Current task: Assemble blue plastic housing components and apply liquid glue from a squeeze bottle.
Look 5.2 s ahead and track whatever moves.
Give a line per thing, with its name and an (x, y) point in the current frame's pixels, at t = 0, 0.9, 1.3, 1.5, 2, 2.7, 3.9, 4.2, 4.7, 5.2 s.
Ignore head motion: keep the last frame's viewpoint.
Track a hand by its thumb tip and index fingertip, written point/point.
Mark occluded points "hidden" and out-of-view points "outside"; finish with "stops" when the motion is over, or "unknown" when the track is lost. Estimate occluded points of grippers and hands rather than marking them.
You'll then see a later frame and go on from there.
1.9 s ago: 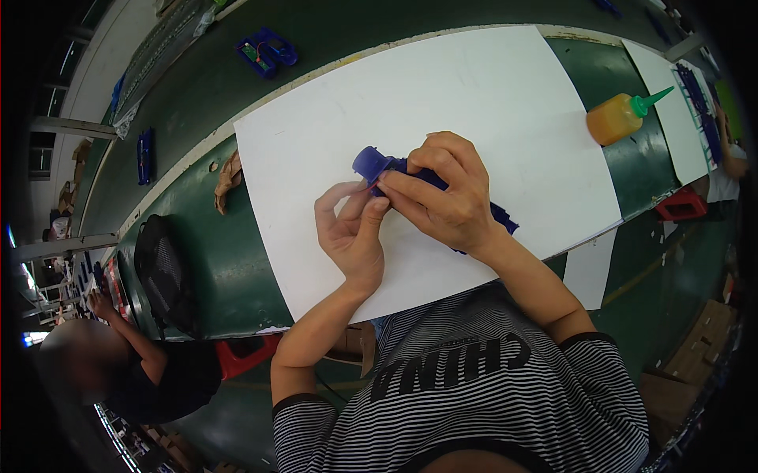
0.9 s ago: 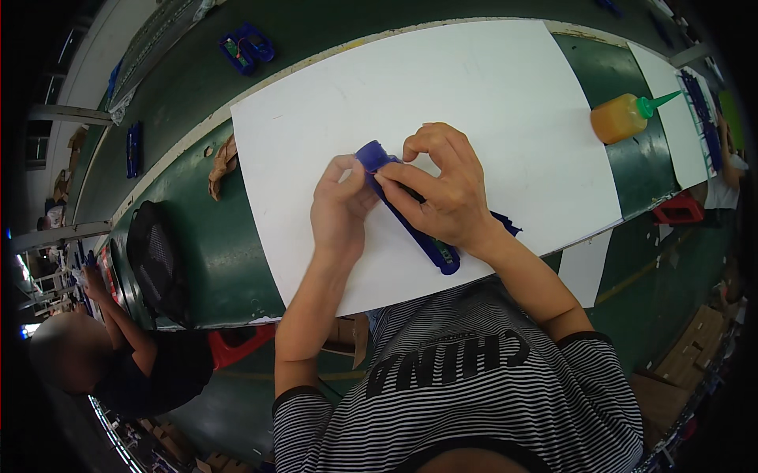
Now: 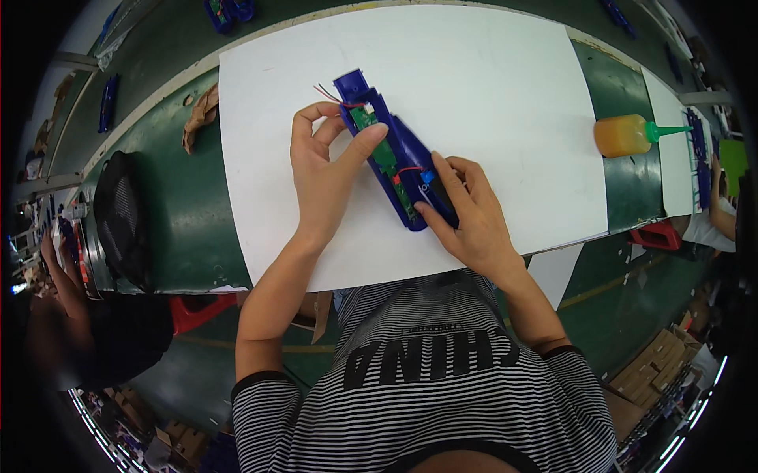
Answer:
yellow glue squeeze bottle with green nozzle: (624, 135) (624, 135) (624, 135) (624, 135) (647, 139) (487, 148) (532, 78) (516, 123) (502, 139) (541, 123)
blue two-part housing with circuit board: (396, 157) (369, 171) (382, 170) (386, 172) (396, 170) (416, 190) (409, 184) (398, 184) (397, 187) (394, 175)
left hand: (357, 119)/(346, 112) (408, 168)/(410, 120) (421, 175)/(417, 123) (417, 173)/(413, 122) (412, 151)/(410, 120) (441, 147)/(437, 139) (423, 159)/(425, 144) (404, 153)/(418, 118) (405, 160)/(419, 117) (406, 153)/(413, 105)
right hand: (423, 212)/(435, 160) (411, 214)/(437, 149) (644, 170)/(600, 120) (639, 157)/(607, 113) (688, 161)/(661, 103) (454, 201)/(483, 104) (583, 66)/(535, 39) (551, 103)/(512, 78) (519, 129)/(503, 101) (577, 116)/(548, 94)

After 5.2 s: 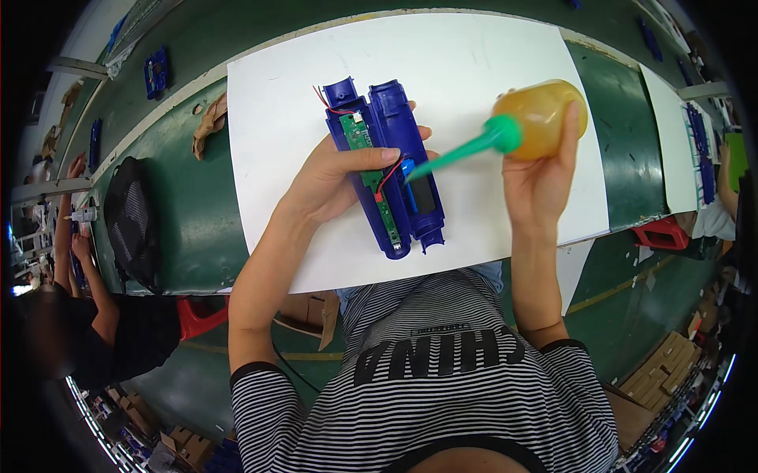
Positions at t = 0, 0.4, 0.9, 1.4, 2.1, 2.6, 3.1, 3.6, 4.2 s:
yellow glue squeeze bottle with green nozzle: (535, 122) (640, 136) (635, 151) stops
blue two-part housing with circuit board: (386, 168) (358, 113) outside outside stops
blue two-part housing with circuit board: (574, 2) (574, 2) (574, 2) (574, 2) outside (491, 147) (483, 153) (491, 133) (463, 152)
left hand: (403, 153)/(410, 109) (365, 96)/(374, 69) outside (429, 48)/(450, 31) (429, 47)/(428, 19) (414, 121)/(420, 104) (395, 142)/(392, 112) (378, 155)/(369, 139) (365, 129)/(378, 127)
right hand: (568, 111)/(540, 94) (637, 133)/(622, 112) (663, 160)/(636, 101) (539, 58)/(517, 51) outside (471, 188)/(496, 141) (422, 146)/(425, 135) (413, 159)/(419, 147) (417, 151)/(415, 141)

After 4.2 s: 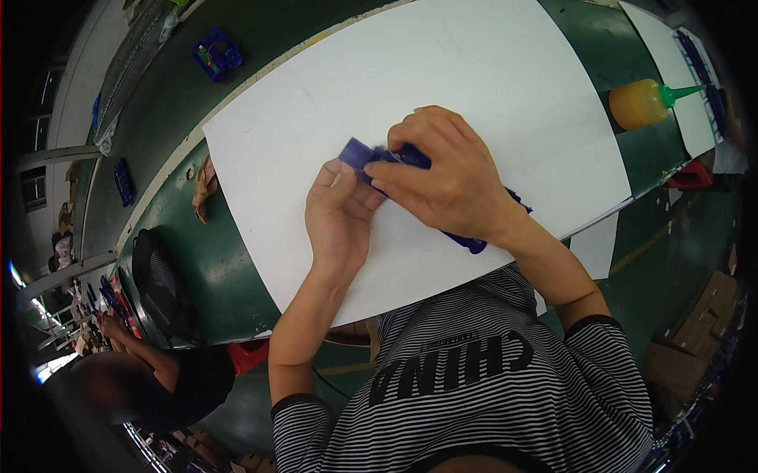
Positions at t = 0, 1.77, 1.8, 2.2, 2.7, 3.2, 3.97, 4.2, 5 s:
yellow glue squeeze bottle with green nozzle: (640, 103) (637, 86) (641, 91) (557, 171) (482, 177) (451, 184) (511, 103) (492, 142) (519, 164)
blue two-part housing with circuit board: (426, 192) (419, 198) (420, 200) (429, 207) (425, 232) (427, 266) (405, 225) (390, 230) (380, 219)
left hand: (342, 164)/(356, 156) (426, 146)/(420, 144) (429, 147)/(422, 145) (453, 150)/(443, 157) (451, 139)/(455, 129) (455, 159)/(469, 135) (413, 152)/(422, 142) (390, 148)/(406, 126) (380, 144)/(396, 115)
right hand: (396, 178)/(392, 168) (664, 102)/(633, 68) (670, 104)/(638, 66) (524, 204)/(518, 104) (439, 238)/(443, 129) (427, 250)/(432, 131) (530, 66)/(488, 51) (506, 108)/(467, 88) (533, 145)/(510, 119)

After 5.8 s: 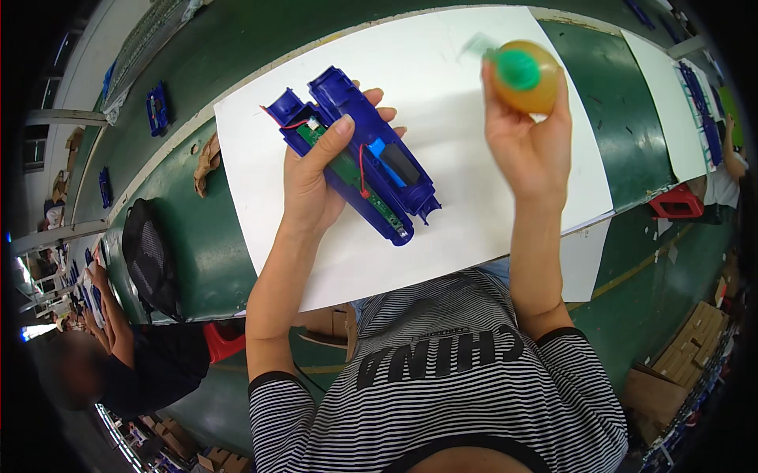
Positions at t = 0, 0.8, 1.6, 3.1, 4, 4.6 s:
yellow glue squeeze bottle with green nozzle: (526, 77) (623, 112) stops
blue two-part housing with circuit board: (358, 156) (306, 4) (276, 6) stops
blue two-part housing with circuit board: (640, 12) (640, 12) (640, 12) (481, 169) (464, 149) (437, 171)
left hand: (348, 119)/(356, 86) outside (420, 126)/(432, 112) (405, 159)/(404, 133) (369, 160)/(372, 158) (354, 134)/(363, 139)
right hand: (560, 77)/(519, 59) (656, 123)/(633, 78) outside (427, 153)/(430, 143) (411, 173)/(408, 161) (476, 163)/(481, 138)

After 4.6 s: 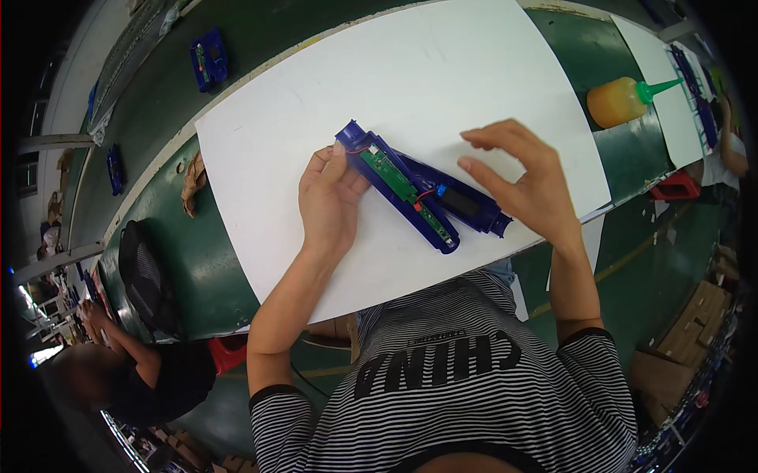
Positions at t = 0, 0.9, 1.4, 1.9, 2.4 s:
yellow glue squeeze bottle with green nozzle: (617, 102) (617, 102) (617, 102) (618, 89) (513, 145)
blue two-part housing with circuit board: (420, 193) (429, 193) (446, 189) (432, 193) (414, 206)
left hand: (336, 144)/(346, 148) (357, 126)/(366, 101) (396, 136)/(368, 95) (416, 129)/(395, 97) (442, 141)/(425, 119)
right hand: (466, 167)/(470, 139) (435, 186)/(416, 178) (587, 146)/(540, 128) (636, 101)/(611, 72) (504, 170)/(492, 97)

